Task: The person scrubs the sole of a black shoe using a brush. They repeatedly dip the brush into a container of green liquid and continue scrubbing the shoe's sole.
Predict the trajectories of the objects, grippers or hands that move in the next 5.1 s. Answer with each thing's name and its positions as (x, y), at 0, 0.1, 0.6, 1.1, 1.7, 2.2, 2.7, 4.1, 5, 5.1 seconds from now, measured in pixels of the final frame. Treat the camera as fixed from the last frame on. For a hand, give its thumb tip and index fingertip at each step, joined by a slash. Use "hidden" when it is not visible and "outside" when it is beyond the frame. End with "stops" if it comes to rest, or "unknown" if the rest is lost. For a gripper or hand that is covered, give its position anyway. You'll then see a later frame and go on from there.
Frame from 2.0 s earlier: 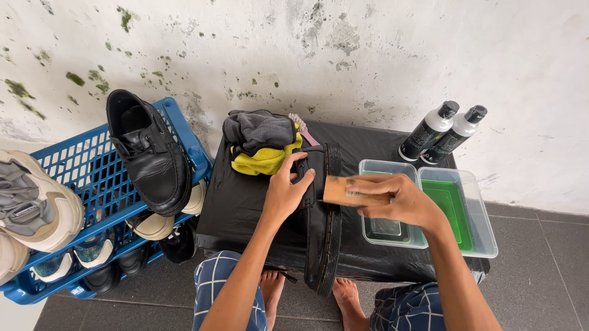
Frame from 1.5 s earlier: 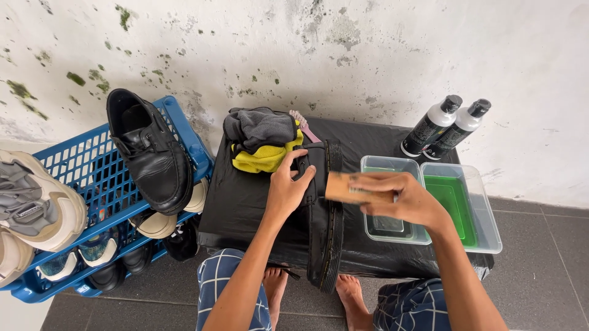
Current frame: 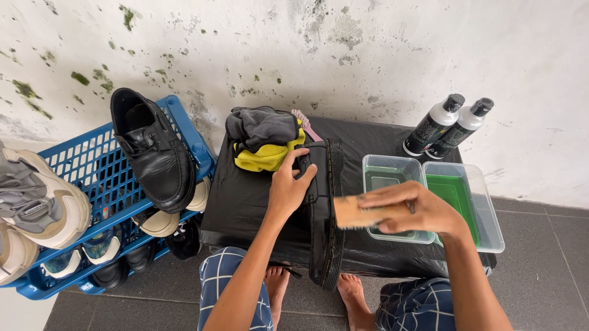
wooden scrub brush: (370, 210) (369, 195) (370, 221) (370, 207) (365, 235) (366, 227) (370, 229) (364, 238) (366, 203) (365, 185)
right hand: (381, 223)/(362, 201) (378, 213)/(362, 188) (381, 240)/(358, 212) (380, 226)/(360, 200) (377, 252)/(352, 227) (377, 245)/(352, 221) (380, 250)/(354, 224) (378, 255)/(352, 232) (374, 224)/(355, 196) (367, 206)/(353, 179)

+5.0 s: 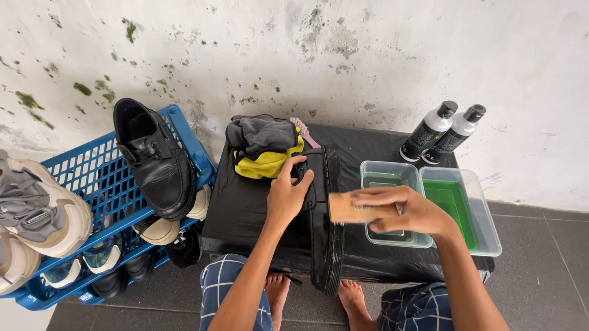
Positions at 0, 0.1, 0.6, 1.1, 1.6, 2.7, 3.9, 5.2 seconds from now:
wooden scrub brush: (364, 208) (362, 190) (352, 166) (346, 153) (348, 156) (349, 169) (347, 171) (341, 162)
left hand: (312, 174)/(307, 159) (312, 174)/(307, 159) (312, 175)/(308, 161) (311, 172)/(306, 159) (311, 170)/(307, 156) (311, 172)/(307, 156) (323, 185)/(310, 158) (322, 182)/(309, 156)
right hand: (372, 228)/(352, 200) (364, 210)/(350, 184) (353, 186)/(347, 162) (342, 168)/(342, 144) (343, 172)/(345, 148) (349, 184)/(345, 161) (341, 181)/(346, 161) (340, 167)/(343, 151)

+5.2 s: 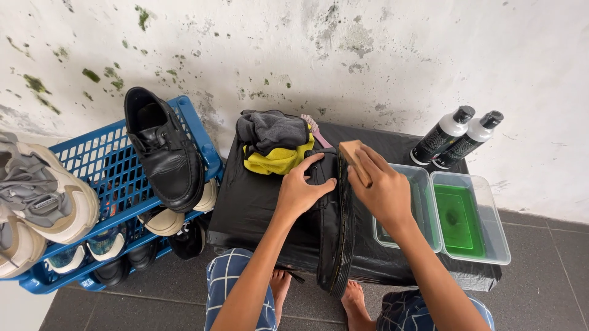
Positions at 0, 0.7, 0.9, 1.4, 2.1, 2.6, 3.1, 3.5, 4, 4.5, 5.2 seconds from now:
wooden scrub brush: (356, 162) (369, 183) (375, 168) (371, 169) (367, 162) (368, 167) (364, 176) (366, 182) (369, 208) (370, 219) (373, 246)
right hand: (355, 167)/(358, 151) (371, 204)/(360, 180) (374, 187)/(369, 161) (370, 190)/(367, 165) (364, 180)/(363, 151) (371, 184)/(362, 158) (358, 189)/(355, 168) (356, 196)/(356, 175) (360, 225)/(355, 201) (362, 236)/(355, 214) (369, 263)/(355, 241)

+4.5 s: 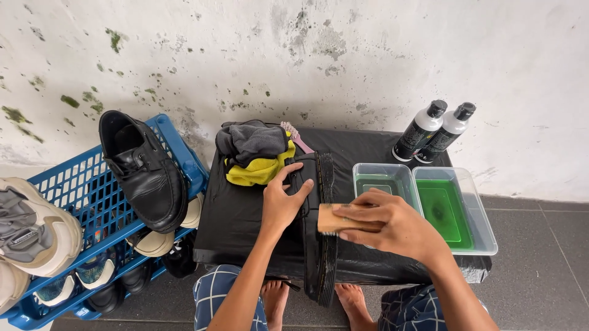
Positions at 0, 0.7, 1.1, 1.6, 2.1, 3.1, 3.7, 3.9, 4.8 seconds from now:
wooden scrub brush: (351, 219) (355, 246) (343, 256) (343, 257) (347, 252) (340, 266) (346, 257) (348, 238) (352, 184)
right hand: (344, 236)/(335, 215) (353, 264)/(337, 243) (343, 272)/(328, 254) (349, 283)/(327, 253) (347, 268)/(333, 250) (347, 287)/(331, 266) (350, 275)/(333, 256) (348, 260)/(331, 236) (346, 202)/(340, 177)

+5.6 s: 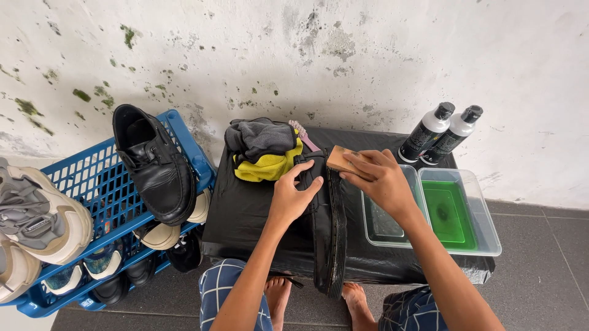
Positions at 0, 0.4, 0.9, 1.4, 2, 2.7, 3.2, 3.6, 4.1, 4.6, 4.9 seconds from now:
wooden scrub brush: (352, 165) (356, 178) (347, 171) (346, 156) (348, 194) (361, 199) (364, 214) (364, 238) (363, 222) (359, 269) (360, 263)
right hand: (345, 175)/(345, 158) (351, 190)/(350, 173) (338, 180)/(346, 161) (342, 162)/(346, 145) (342, 204)/(342, 189) (358, 215)/(351, 191) (363, 231)/(351, 208) (362, 259)/(347, 239) (362, 244)/(349, 215) (365, 297)/(343, 272) (367, 287)/(344, 261)

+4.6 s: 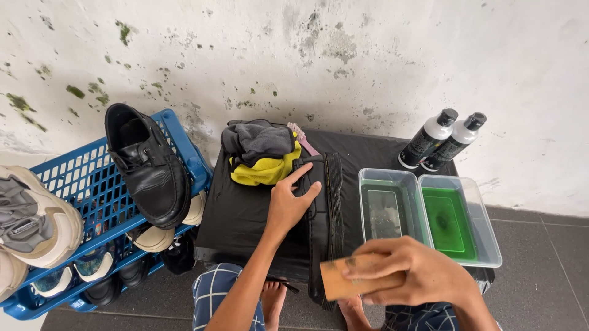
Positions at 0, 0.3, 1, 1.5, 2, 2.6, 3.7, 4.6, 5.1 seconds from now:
wooden scrub brush: (362, 275) (363, 268) (364, 259) (356, 189) (361, 178) (361, 180) (349, 174) (358, 195) (368, 230)
left hand: (317, 187)/(310, 167) (318, 187)/(310, 167) (320, 188)/(310, 168) (318, 183)/(311, 163) (320, 184)/(312, 164) (319, 186)/(313, 165) (308, 179)/(313, 162) stops
right hand: (368, 303)/(345, 277) (369, 293)/(346, 267) (366, 285)/(346, 261) (355, 207)/(349, 184) (358, 197)/(357, 173) (359, 200)/(356, 175) (347, 191)/(344, 167) (363, 216)/(354, 189) (375, 250)/(351, 226)

